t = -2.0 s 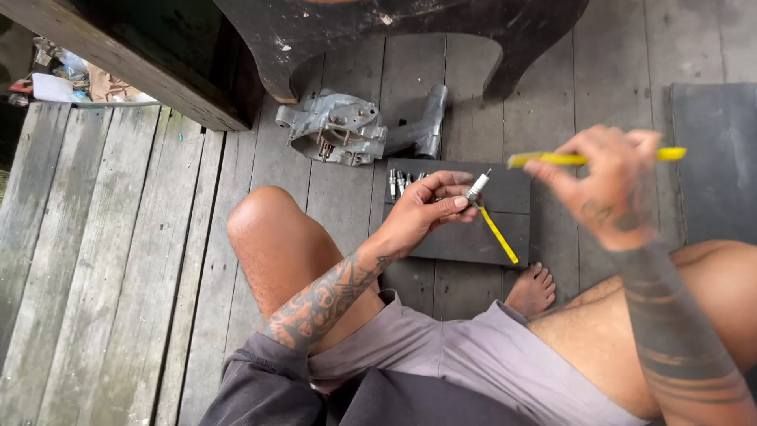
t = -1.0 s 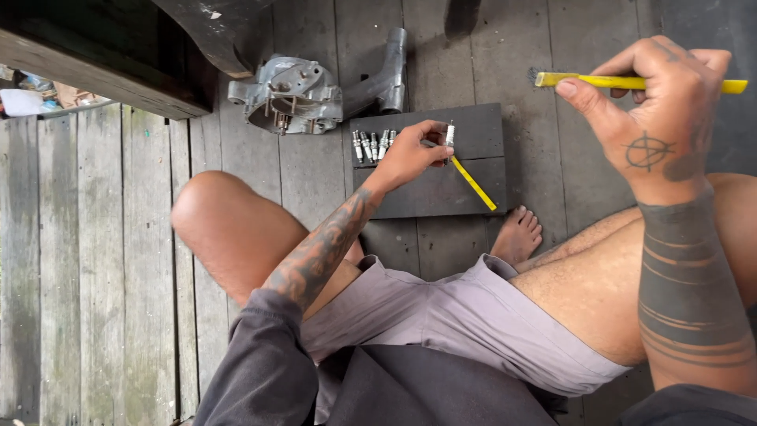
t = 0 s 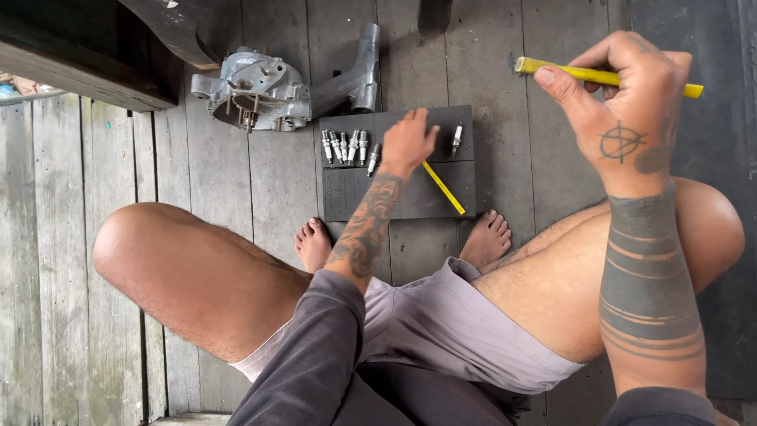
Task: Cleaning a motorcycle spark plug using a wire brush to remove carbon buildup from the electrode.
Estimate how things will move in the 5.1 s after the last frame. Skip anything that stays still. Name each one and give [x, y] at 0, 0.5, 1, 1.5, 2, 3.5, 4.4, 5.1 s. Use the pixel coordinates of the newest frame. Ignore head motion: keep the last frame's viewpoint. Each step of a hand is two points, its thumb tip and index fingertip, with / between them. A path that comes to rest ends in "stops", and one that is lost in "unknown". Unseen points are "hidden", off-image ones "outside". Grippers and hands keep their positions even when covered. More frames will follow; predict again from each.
yellow-handled wire brush: [608, 78] [577, 58] [562, 92] [448, 184] [421, 195] [460, 199] [476, 182] [448, 201]
spark plug with dark threaded tip: [374, 159] [369, 140] [377, 164] [360, 201] [353, 199] [365, 204] [357, 206] [361, 212]
left hand: [433, 129]/[421, 118] [379, 154]/[374, 149] [386, 165]/[384, 161] [375, 220]/[369, 182] [368, 214]/[356, 181] [372, 218]/[365, 186] [359, 206]/[372, 182] [357, 217]/[369, 189]
right hand: [535, 72]/[572, 84] [495, 59]/[532, 68] [495, 91]/[529, 94] [379, 202]/[415, 187] [356, 212]/[391, 200] [387, 217]/[425, 206] [399, 193]/[442, 184] [393, 198]/[438, 179]

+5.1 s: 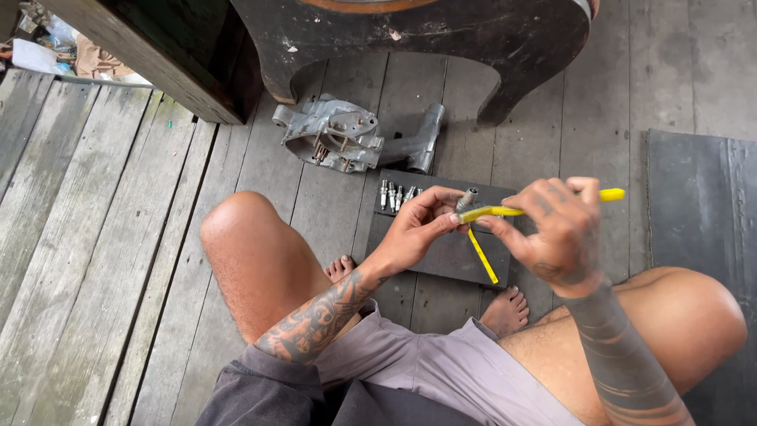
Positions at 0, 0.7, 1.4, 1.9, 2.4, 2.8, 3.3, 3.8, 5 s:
yellow-handled wire brush: [541, 205] [547, 203] [570, 191] [567, 192] [538, 199] [539, 196] [568, 180] [529, 204] [541, 204]
left hand: [452, 213]/[464, 195] [460, 226]/[458, 207] [465, 228]/[463, 211] [461, 216]/[462, 215] [463, 215]/[461, 228] [454, 207]/[462, 217] [445, 198]/[453, 215] [450, 202]/[444, 227] [454, 200]/[446, 236]
right hand: [498, 195]/[533, 190] [506, 192]/[540, 190] [504, 207]/[532, 199] [503, 209]/[529, 202] [483, 221]/[506, 213] [485, 210]/[509, 205] [515, 186]/[537, 185] [477, 224]/[498, 216] [490, 217]/[513, 210]

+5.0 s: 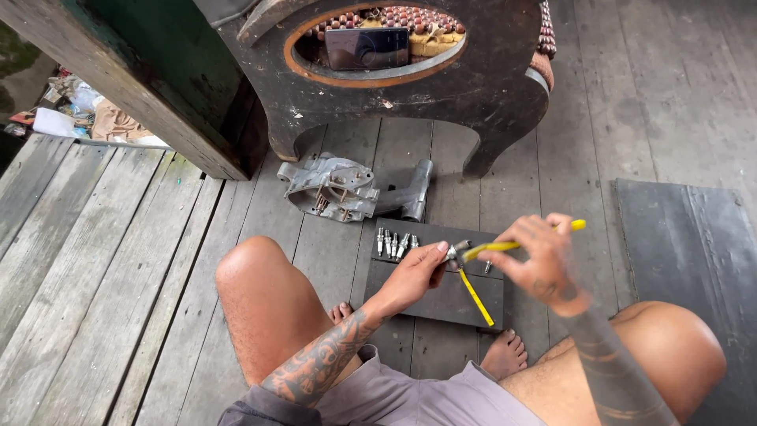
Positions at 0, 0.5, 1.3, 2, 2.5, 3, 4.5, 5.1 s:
yellow-handled wire brush: [522, 240] [539, 231] [512, 246] [508, 246] [525, 232] [511, 253] [528, 236] [534, 235]
spark plug with dark threaded tip: [455, 251] [448, 247] [448, 247] [442, 248] [440, 250] [444, 256] [449, 243] [453, 243]
left hand: [444, 240]/[439, 273] [436, 241]/[445, 264] [435, 241]/[449, 260] [435, 237]/[434, 264] [434, 238]/[428, 266] [436, 244]/[431, 273] [439, 241]/[450, 254] [446, 251]/[448, 258]
right hand: [477, 253]/[498, 247] [490, 236]/[512, 235] [467, 256]/[485, 251] [464, 255]/[480, 252] [483, 235]/[499, 237] [471, 263]/[485, 260] [489, 236]/[501, 238] [494, 240]/[503, 237]

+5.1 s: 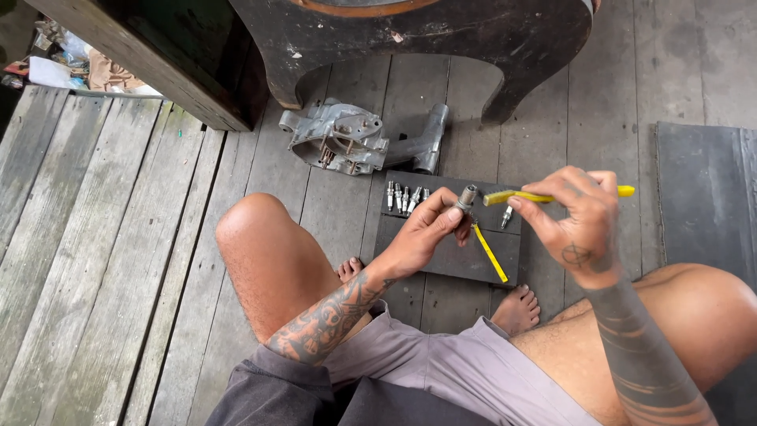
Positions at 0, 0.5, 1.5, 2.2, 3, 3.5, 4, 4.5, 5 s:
yellow-handled wire brush: [557, 194] [548, 202] [551, 201] [540, 208] [552, 198] [543, 206] [553, 204] [537, 215] [535, 208]
left hand: [456, 212]/[459, 219] [461, 216]/[462, 219] [454, 211]/[470, 233] [458, 217]/[472, 232] [455, 214]/[473, 222] [457, 215]/[478, 224] [451, 217]/[472, 224] [453, 211]/[467, 237] [450, 207]/[457, 240]
right hand: [510, 200]/[522, 196] [500, 212]/[515, 205] [500, 207]/[511, 206] [497, 205]/[510, 203] [506, 200]/[516, 198] [498, 206]/[511, 207] [510, 208]/[524, 204] [511, 207]/[517, 219] [497, 205]/[512, 212]

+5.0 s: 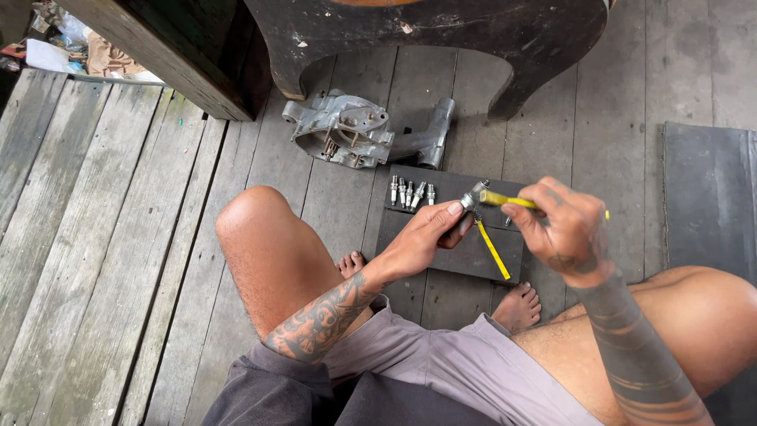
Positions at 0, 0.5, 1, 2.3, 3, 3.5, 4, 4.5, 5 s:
right hand: [505, 201]/[519, 209] [509, 205]/[527, 206] [505, 210]/[516, 204] [503, 199]/[519, 209] [497, 199]/[515, 211] [510, 201]/[524, 219] [518, 191]/[532, 210] [513, 195]/[524, 215] [510, 200]/[519, 220]

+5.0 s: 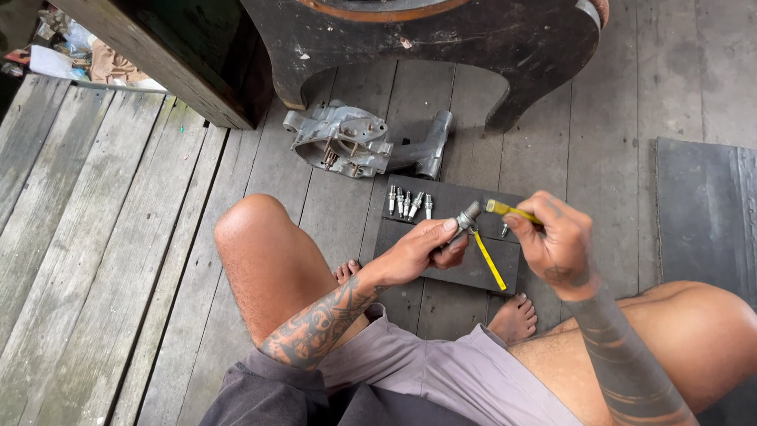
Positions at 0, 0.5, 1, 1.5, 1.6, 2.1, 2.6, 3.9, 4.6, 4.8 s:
yellow-handled wire brush: [536, 219] [547, 219] [547, 210] [537, 221] [550, 211] [529, 223] [534, 209] [518, 221] [521, 222] [525, 220]
spark plug with dark threaded tip: [466, 219] [472, 223] [465, 213] [459, 215] [459, 207] stops
left hand: [451, 220]/[451, 254] [461, 227]/[455, 256] [463, 225]/[454, 242] [462, 225]/[455, 231] [457, 221]/[452, 223] [456, 217]/[453, 213] [451, 217]/[465, 224] [461, 223]/[462, 204] stops
right hand: [506, 207]/[515, 227] [515, 210]/[526, 228] [511, 200]/[530, 219] [495, 214]/[517, 228] [507, 199]/[530, 216] [491, 213]/[509, 228] [498, 202]/[514, 216] [482, 215]/[495, 231] [485, 218]/[499, 231] [489, 213]/[503, 228]

